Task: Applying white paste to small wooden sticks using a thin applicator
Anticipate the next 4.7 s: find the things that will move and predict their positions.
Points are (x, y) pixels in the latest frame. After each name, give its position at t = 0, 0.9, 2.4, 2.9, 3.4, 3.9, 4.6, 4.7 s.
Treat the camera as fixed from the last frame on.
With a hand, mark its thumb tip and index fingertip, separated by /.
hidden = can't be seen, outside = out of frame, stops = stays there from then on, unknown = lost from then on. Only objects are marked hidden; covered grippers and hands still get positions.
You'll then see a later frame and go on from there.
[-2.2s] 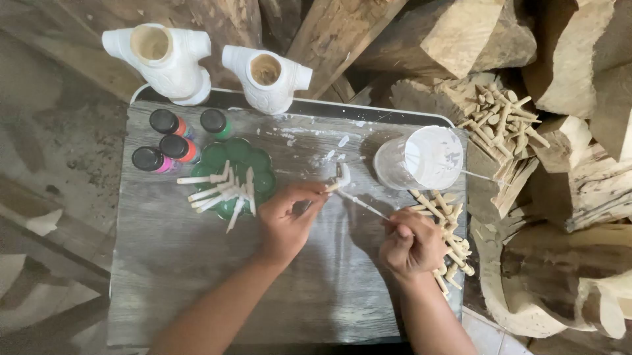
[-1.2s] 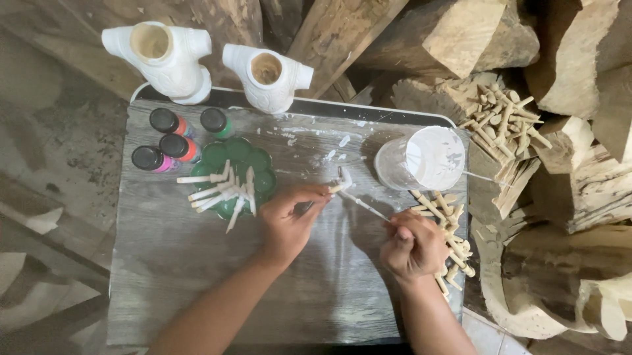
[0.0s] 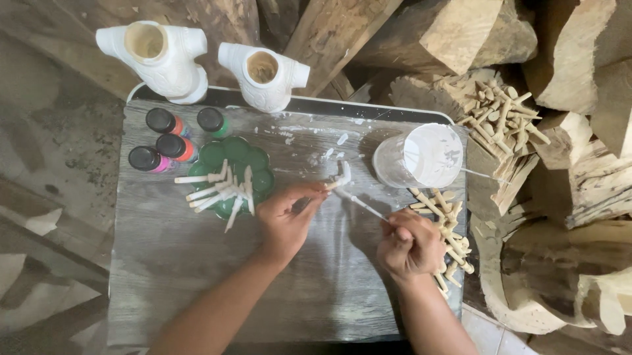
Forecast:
thin paintbrush: (366, 207) (374, 197) (381, 195) (370, 200) (379, 193) (380, 197) (381, 197) (376, 199)
left hand: (329, 192)/(323, 194) (331, 192)/(323, 195) (329, 196)/(323, 207) stops
right hand: (404, 235)/(393, 223) (419, 229)/(404, 216) (437, 218)/(416, 208) (422, 222)/(402, 214) (431, 214)/(413, 206) (436, 220)/(415, 211) (442, 214)/(420, 208) (437, 210)/(416, 207)

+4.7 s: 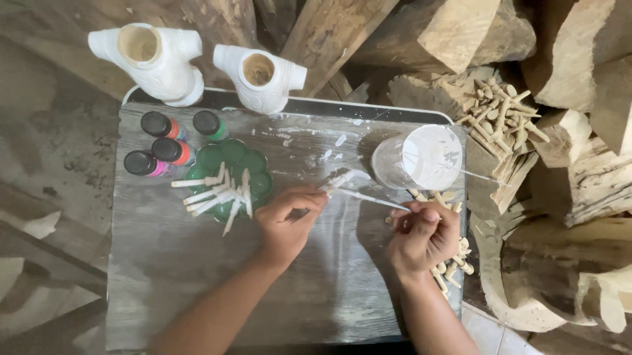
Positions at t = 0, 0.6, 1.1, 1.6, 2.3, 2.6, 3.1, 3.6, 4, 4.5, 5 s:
bent wooden stick with white coating: (342, 178) (342, 180) (343, 179) (342, 180) (342, 175) (342, 176) (340, 177) (344, 180) (346, 160) (347, 144) (349, 140)
thin paintbrush: (374, 200) (381, 196) (380, 194) (380, 198) (380, 194) (385, 192) (399, 183) (397, 177) (420, 172) (479, 138) (444, 141)
left hand: (326, 198)/(319, 210) (325, 196)/(318, 208) (327, 195)/(318, 206) (327, 196)/(316, 205) (330, 199)/(317, 203) (330, 199)/(318, 201) (328, 195)/(316, 195) (330, 198)/(318, 197) (332, 181)/(318, 178) (328, 169)/(320, 168) (327, 163)/(317, 165)
right hand: (436, 211)/(415, 208) (449, 206)/(427, 202) (441, 199)/(420, 199) (449, 208)/(425, 205) (439, 202)/(419, 201) (454, 208)/(430, 203) (470, 203)/(448, 196) (471, 193)/(447, 186) (510, 195)/(479, 185) (529, 116)/(500, 126) (455, 127)/(437, 143)

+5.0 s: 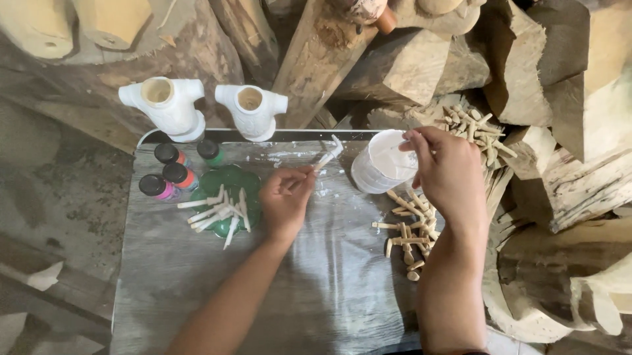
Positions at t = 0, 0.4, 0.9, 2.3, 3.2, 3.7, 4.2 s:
thin paintbrush: (404, 145) (443, 137) (440, 133) (354, 139) stops
right hand: (410, 133)/(400, 148) (480, 118)/(456, 130) (478, 114)/(455, 125) (390, 117)/(379, 127) (380, 120)/(369, 130) (390, 117)/(378, 125) (384, 121)/(372, 126)

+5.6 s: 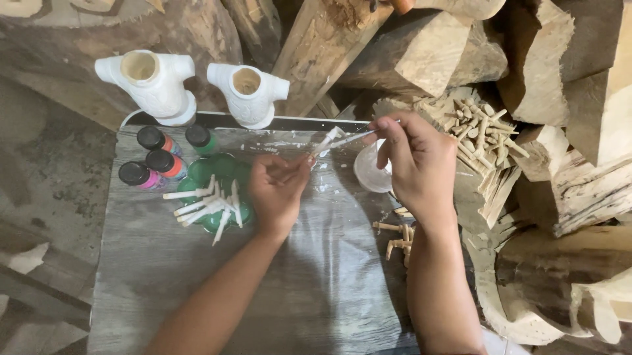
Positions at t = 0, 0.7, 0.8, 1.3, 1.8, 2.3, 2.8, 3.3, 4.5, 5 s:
thin paintbrush: (357, 136) (360, 135) (361, 136) (362, 135) (360, 139) (371, 134) (362, 138) (366, 134) (362, 134) (362, 140)
left hand: (311, 165)/(289, 165) (311, 165)/(288, 165) (312, 167)/(287, 166) (307, 163)/(279, 163) (307, 163)/(278, 166) (307, 163)/(274, 166) (308, 163)/(276, 166) (312, 167)/(288, 176) (312, 169)/(287, 173) (313, 170)/(288, 167)
right hand: (387, 117)/(375, 128) (397, 114)/(383, 123) (393, 114)/(379, 124) (394, 115)/(380, 125) (382, 119)/(372, 131) (400, 115)/(387, 125) (382, 121)/(372, 132) (401, 113)/(385, 126) (393, 115)/(380, 125) (379, 125)/(371, 131)

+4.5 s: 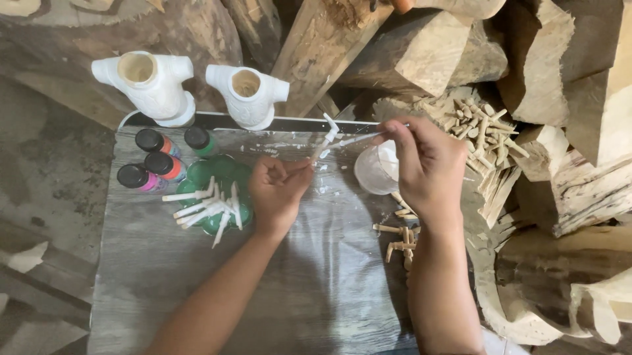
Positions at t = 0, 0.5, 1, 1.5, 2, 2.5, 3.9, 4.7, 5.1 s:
thin paintbrush: (362, 137) (363, 143) (357, 143) (351, 149) (354, 140) (348, 147) (356, 140) (349, 146) (356, 138)
left hand: (312, 170)/(287, 175) (313, 172)/(288, 169) (313, 170)/(286, 166) (314, 169)/(282, 159) (314, 170)/(283, 163) (315, 169)/(284, 161) (313, 169)/(280, 158) stops
right hand: (394, 118)/(381, 127) (380, 127)/(372, 134) (385, 125)/(374, 133) (375, 132)/(368, 138) (383, 123)/(372, 131) (370, 130)/(361, 138) (390, 122)/(377, 128) (371, 131)/(363, 139) (382, 126)/(373, 134)

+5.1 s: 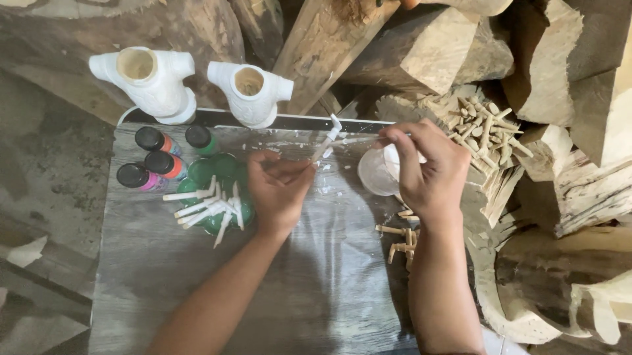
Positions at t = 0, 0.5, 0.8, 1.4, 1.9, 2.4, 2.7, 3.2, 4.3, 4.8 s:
thin paintbrush: (361, 140) (354, 149) (353, 149) (356, 146) (355, 145) (355, 150) (351, 153) (392, 133) (414, 156) (486, 135)
right hand: (389, 128)/(379, 136) (386, 139)/(378, 146) (387, 138)/(377, 145) (386, 134)/(376, 142) (382, 131)/(373, 141) (378, 133)/(371, 141) (373, 141)/(366, 149) (435, 122)/(417, 127) (426, 142)/(421, 161) (554, 114)/(527, 122)

